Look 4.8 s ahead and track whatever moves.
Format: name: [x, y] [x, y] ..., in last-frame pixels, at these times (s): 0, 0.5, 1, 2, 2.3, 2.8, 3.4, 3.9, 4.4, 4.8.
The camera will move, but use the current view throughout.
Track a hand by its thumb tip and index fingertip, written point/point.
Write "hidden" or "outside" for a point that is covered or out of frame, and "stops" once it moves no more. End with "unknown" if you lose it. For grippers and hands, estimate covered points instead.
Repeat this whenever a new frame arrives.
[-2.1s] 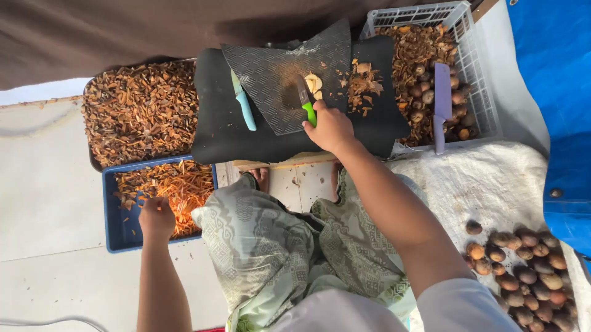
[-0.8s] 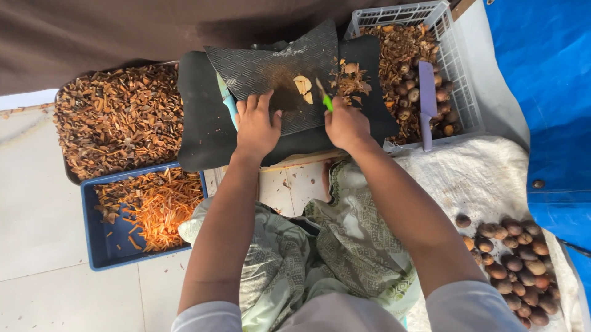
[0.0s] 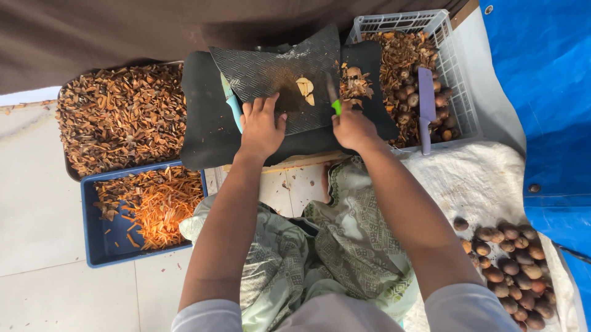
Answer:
green-handled knife: [334, 101] [337, 102] [325, 91] [324, 93] [324, 95] [321, 94] [322, 86] [290, 112] [291, 114] [291, 118]
pale betel nut slice: [303, 89] [303, 89] [303, 89] [292, 91] [293, 91] [285, 92] [274, 103] stops
left hand: [282, 117]/[276, 96] [282, 116]/[275, 95] [288, 117]/[284, 100] [287, 104]/[287, 95] [294, 100]/[294, 95] [279, 104]/[284, 93] [271, 110]/[273, 97] [273, 112]/[274, 107] stops
right hand: [335, 117]/[348, 110] [337, 117]/[350, 109] [329, 104]/[336, 110] [327, 108]/[334, 107] [327, 109]/[334, 108] [322, 109]/[335, 104] [323, 101]/[331, 95] [294, 123]/[301, 122] [295, 126]/[301, 125] [295, 132]/[302, 127]

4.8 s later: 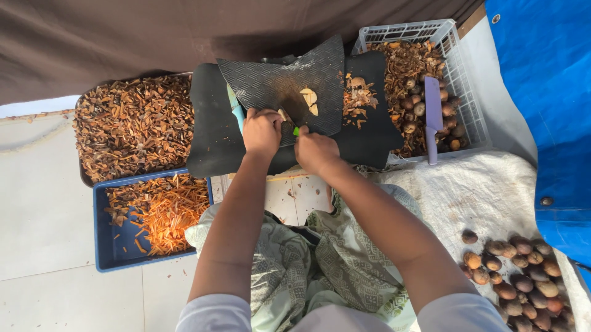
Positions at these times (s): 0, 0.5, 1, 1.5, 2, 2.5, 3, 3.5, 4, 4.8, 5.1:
left hand: [281, 122]/[281, 121] [278, 124]/[282, 122] [278, 124]/[282, 122] [277, 124]/[282, 122] [278, 123]/[282, 121] [278, 124]/[282, 122] [277, 122]/[280, 122] [277, 123]/[280, 121] [277, 122]/[280, 121] [273, 121]/[278, 117] [271, 116]/[274, 103]

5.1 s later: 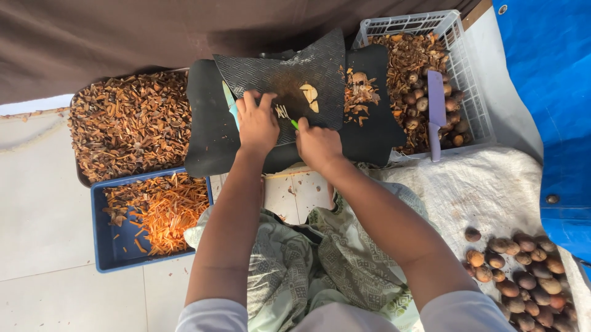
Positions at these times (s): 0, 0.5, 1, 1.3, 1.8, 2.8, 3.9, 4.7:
green-handled knife: [292, 121] [295, 119] [297, 120] [299, 110] [300, 112] [306, 117] [306, 117] [304, 108]
pale betel nut slice: [281, 112] [281, 112] [281, 114] [282, 115] [281, 115] [166, 179] hidden hidden
pale betel nut slice: hidden hidden hidden hidden hidden [303, 93] [306, 91] [278, 111]
left hand: [271, 114]/[274, 101] [271, 114]/[266, 95] [275, 119]/[273, 107] [276, 118]/[279, 113] [276, 118]/[273, 115] [170, 162]/[171, 172] [310, 115]/[310, 106] [275, 109]/[277, 113]
right hand: [300, 134]/[306, 126] [301, 135]/[308, 128] [301, 134]/[308, 129] [308, 128]/[312, 120] [306, 127]/[312, 116] [329, 107]/[335, 101] [334, 102]/[340, 96] [308, 129]/[312, 114]

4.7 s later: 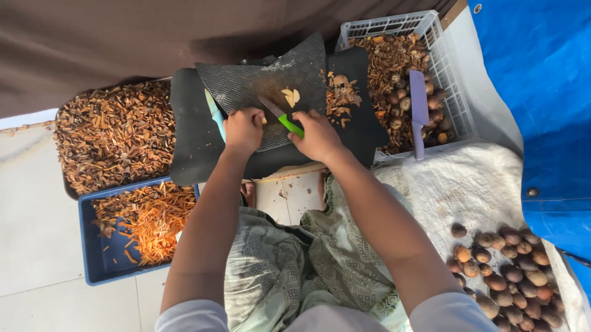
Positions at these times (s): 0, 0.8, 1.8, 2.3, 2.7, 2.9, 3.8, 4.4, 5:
green-handled knife: [282, 117] [280, 121] [278, 129] [278, 127] [277, 129] [277, 127] [277, 128] [272, 125] [278, 122]
left hand: [259, 117]/[262, 120] [265, 124]/[265, 121] [266, 126]/[268, 124] [266, 125]/[265, 120] [268, 125]/[264, 116] [266, 126]/[262, 117] [265, 125]/[261, 115] [257, 125]/[263, 113] [258, 123]/[252, 106]
right hand: [292, 136]/[295, 120] [292, 135]/[298, 127] [289, 143]/[294, 133] [287, 140]/[293, 133] [289, 143]/[294, 136] [287, 141]/[292, 134] [286, 143]/[291, 136] [285, 139]/[288, 130] [288, 136]/[293, 131]

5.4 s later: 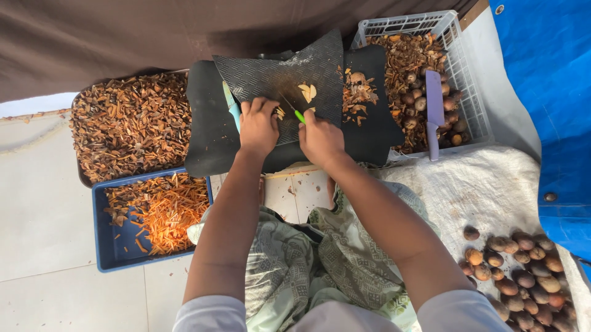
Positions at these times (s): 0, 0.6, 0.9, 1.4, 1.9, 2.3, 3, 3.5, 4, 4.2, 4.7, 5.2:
pale betel nut slice: [279, 113] [280, 116] [279, 114] [266, 108] hidden hidden hidden hidden hidden hidden hidden hidden
left hand: [275, 119]/[277, 109] [280, 119]/[278, 117] [280, 115]/[275, 115] [266, 111]/[262, 110] [272, 116]/[272, 114] [269, 119]/[268, 115] [265, 119]/[267, 113] [205, 129]/[209, 123] [171, 179]/[160, 167] [220, 134]/[218, 120] [309, 115]/[310, 112] [314, 108]/[313, 105]
right hand: [302, 128]/[308, 122] [304, 128]/[310, 117] [305, 128]/[310, 117] [305, 127]/[311, 115] [305, 126]/[310, 115] [306, 125]/[311, 115] [309, 122]/[313, 114] [317, 116]/[324, 107] [323, 110]/[330, 101] [323, 108]/[330, 99] stops

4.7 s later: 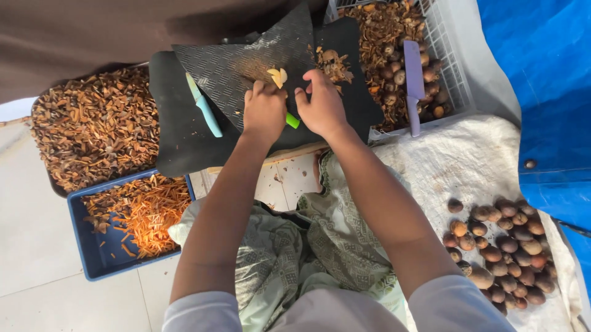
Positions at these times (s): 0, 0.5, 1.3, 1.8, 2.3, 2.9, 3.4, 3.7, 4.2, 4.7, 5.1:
green-handled knife: [285, 114] [285, 114] [268, 101] [268, 104] [265, 109] [265, 109] [265, 110] [264, 111] [265, 109] [263, 110] [261, 111]
left hand: [283, 102]/[284, 99] [289, 93]/[287, 90] [253, 114]/[259, 110] [252, 111]/[251, 111] [253, 109]/[252, 109] [253, 111]/[254, 110] [252, 111]/[254, 110] [253, 112]/[254, 111] [254, 112]/[255, 111] [253, 113]/[254, 110] [242, 115]/[249, 106]
right hand: [299, 92]/[305, 80] [297, 91]/[303, 79] [281, 124]/[276, 106] [277, 120]/[282, 114] [274, 125]/[280, 119] stops

